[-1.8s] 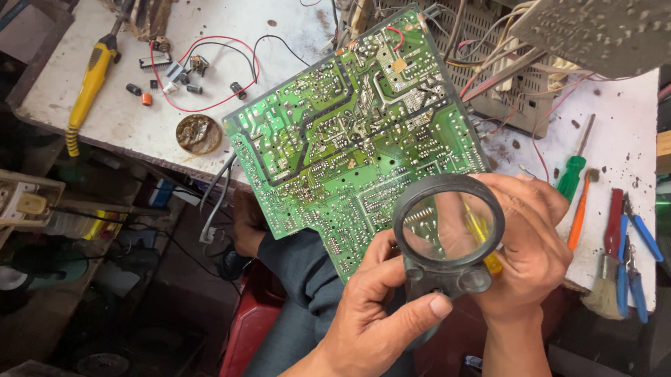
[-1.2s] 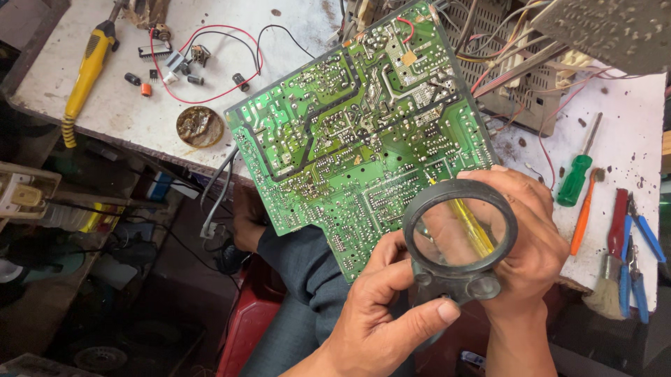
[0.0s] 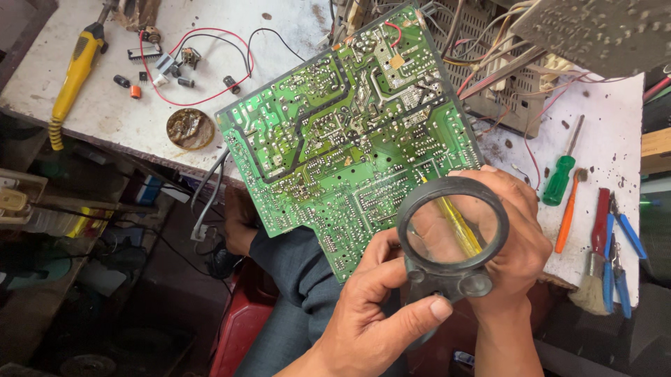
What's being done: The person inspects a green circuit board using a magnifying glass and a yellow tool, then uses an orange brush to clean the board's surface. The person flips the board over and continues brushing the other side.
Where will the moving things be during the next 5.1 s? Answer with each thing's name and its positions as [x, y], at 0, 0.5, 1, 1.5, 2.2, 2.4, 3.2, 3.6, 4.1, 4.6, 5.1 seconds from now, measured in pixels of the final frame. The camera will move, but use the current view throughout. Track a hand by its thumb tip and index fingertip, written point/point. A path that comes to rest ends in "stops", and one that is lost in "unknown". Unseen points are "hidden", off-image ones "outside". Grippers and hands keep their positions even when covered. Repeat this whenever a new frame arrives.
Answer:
black magnifying glass: [451, 246] [448, 246] [455, 240] [452, 228] [454, 224] [451, 222] [438, 222] [438, 221] [450, 212] [454, 250] [448, 275]
thin yellow screwdriver: [455, 219] [459, 217] [473, 219] [474, 220] [473, 217] [471, 214] [472, 217] [467, 213] [461, 193] [497, 247] [472, 274]
left hand: [442, 316]/[449, 278] [441, 316]/[447, 276] [444, 312]/[451, 265] [444, 300]/[449, 258] [445, 296]/[452, 259] [445, 292]/[450, 257] [433, 289]/[444, 253] [432, 287]/[445, 250] [441, 281]/[451, 249] [444, 320]/[449, 276] [438, 340]/[441, 299]
right hand: [425, 214]/[450, 195] [432, 206]/[456, 190] [442, 200]/[465, 186] [438, 189]/[462, 171] [442, 186]/[459, 183] [445, 189]/[461, 186] [449, 193]/[467, 187] [449, 192]/[464, 189] [451, 194]/[468, 196] [461, 214]/[479, 203] [440, 250]/[461, 228]

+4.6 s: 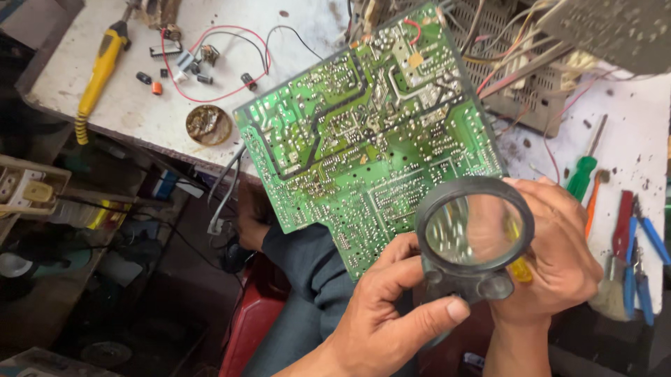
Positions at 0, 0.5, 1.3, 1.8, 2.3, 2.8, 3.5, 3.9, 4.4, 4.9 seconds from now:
black magnifying glass: [472, 247] [464, 273] [469, 273] [466, 271] [463, 269] [463, 268] [462, 267] stops
thin yellow screwdriver: [515, 246] [489, 272] [472, 258] [473, 258] [470, 255] [470, 254] [467, 254] [465, 258] stops
left hand: [460, 317]/[465, 274] [453, 336]/[457, 297] [456, 337]/[457, 300] [455, 335]/[458, 297] [455, 333]/[455, 299] [454, 332]/[457, 294] stops
right hand: [479, 213]/[498, 202] [457, 248]/[478, 227] [445, 244]/[466, 224] [444, 243]/[465, 221] [442, 244]/[463, 224] [447, 245]/[462, 224] [438, 243]/[458, 224] [437, 246]/[458, 224] [438, 250]/[456, 223] [431, 248]/[454, 225]

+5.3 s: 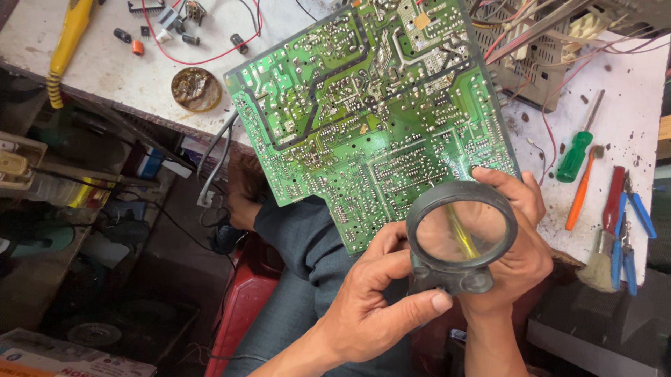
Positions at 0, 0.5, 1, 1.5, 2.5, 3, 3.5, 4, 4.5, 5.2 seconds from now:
right hand: [432, 223]/[454, 203] [430, 222]/[453, 201] [433, 226]/[455, 199] [428, 226]/[451, 200] [421, 215]/[445, 197] [424, 215]/[444, 200] [429, 219]/[442, 204] [429, 220]/[443, 205] stops

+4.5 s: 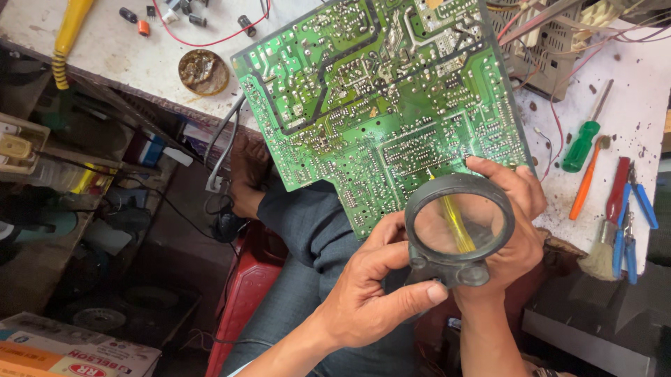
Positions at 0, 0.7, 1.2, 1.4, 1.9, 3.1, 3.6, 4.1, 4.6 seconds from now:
black magnifying glass: [456, 239] [456, 239] [456, 240] [454, 240] [434, 237] [449, 239] [466, 245] [471, 243] [471, 242]
thin yellow screwdriver: [455, 220] [452, 222] [453, 222] [451, 221] [607, 251] [596, 202] stops
orange toothbrush: [586, 178] [586, 178] [586, 178] [586, 178] [586, 178] [638, 136] [559, 166] [540, 176] [499, 179]
left hand: [440, 300]/[449, 266] [439, 301]/[447, 266] [439, 303]/[446, 267] [440, 302]/[447, 265] [431, 301]/[443, 272] [432, 301]/[441, 266] [447, 308]/[460, 268] [453, 307]/[465, 265] [454, 307]/[464, 266]
right hand: [427, 211]/[448, 193] [429, 211]/[446, 196] [429, 212]/[445, 193] [427, 210]/[446, 195] [580, 209]/[586, 218] [626, 167]/[642, 156] [553, 168]/[569, 160] [538, 177]/[557, 167] [506, 192]/[521, 172]

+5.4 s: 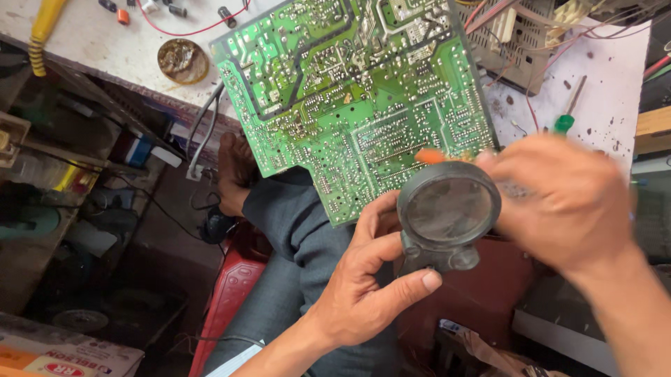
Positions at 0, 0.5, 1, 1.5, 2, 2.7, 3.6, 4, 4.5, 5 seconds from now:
black magnifying glass: [447, 223] [444, 222] [421, 212] [414, 218] [446, 223] [443, 226] stops
thin yellow screwdriver: [577, 199] [577, 199] [577, 199] [577, 199] [623, 205] [460, 223] [444, 213] [444, 218] stops
orange toothbrush: [472, 161] [545, 167] [594, 171] [557, 167] stops
left hand: [435, 289]/[442, 251] [434, 285]/[440, 250] [425, 274]/[440, 246] [422, 278]/[434, 251] [434, 289]/[443, 248] [426, 288]/[425, 262] [428, 288]/[430, 258] stops
right hand: [479, 181]/[490, 169] [464, 208]/[476, 196] [606, 189]/[615, 178] [594, 206]/[588, 200] [646, 201]/[616, 197] [430, 204]/[451, 180] [422, 199]/[441, 179] [419, 202]/[439, 180] stops

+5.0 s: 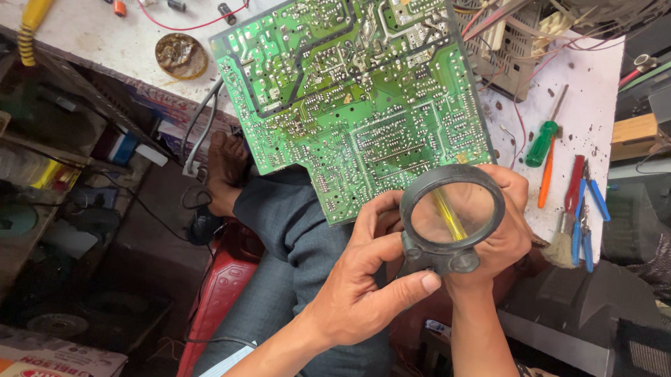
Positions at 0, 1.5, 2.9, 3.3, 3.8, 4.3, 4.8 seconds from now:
black magnifying glass: [449, 226] [411, 230] [420, 225] [406, 212] [402, 216] [405, 210] [402, 211]
thin yellow screwdriver: [449, 216] [572, 179] [565, 172] stops
orange toothbrush: [547, 171] [547, 171] hidden hidden [435, 157] [424, 154] [424, 178]
left hand: [433, 288]/[436, 257] [395, 290]/[410, 251] [409, 284]/[419, 249] [408, 278]/[415, 243] [407, 272]/[415, 242] stops
right hand: [424, 202]/[444, 180] [554, 188]/[575, 168] [476, 205]/[464, 192] [461, 181]/[450, 164] [457, 198]/[445, 181] [454, 185]/[449, 178] [448, 189]/[445, 175]

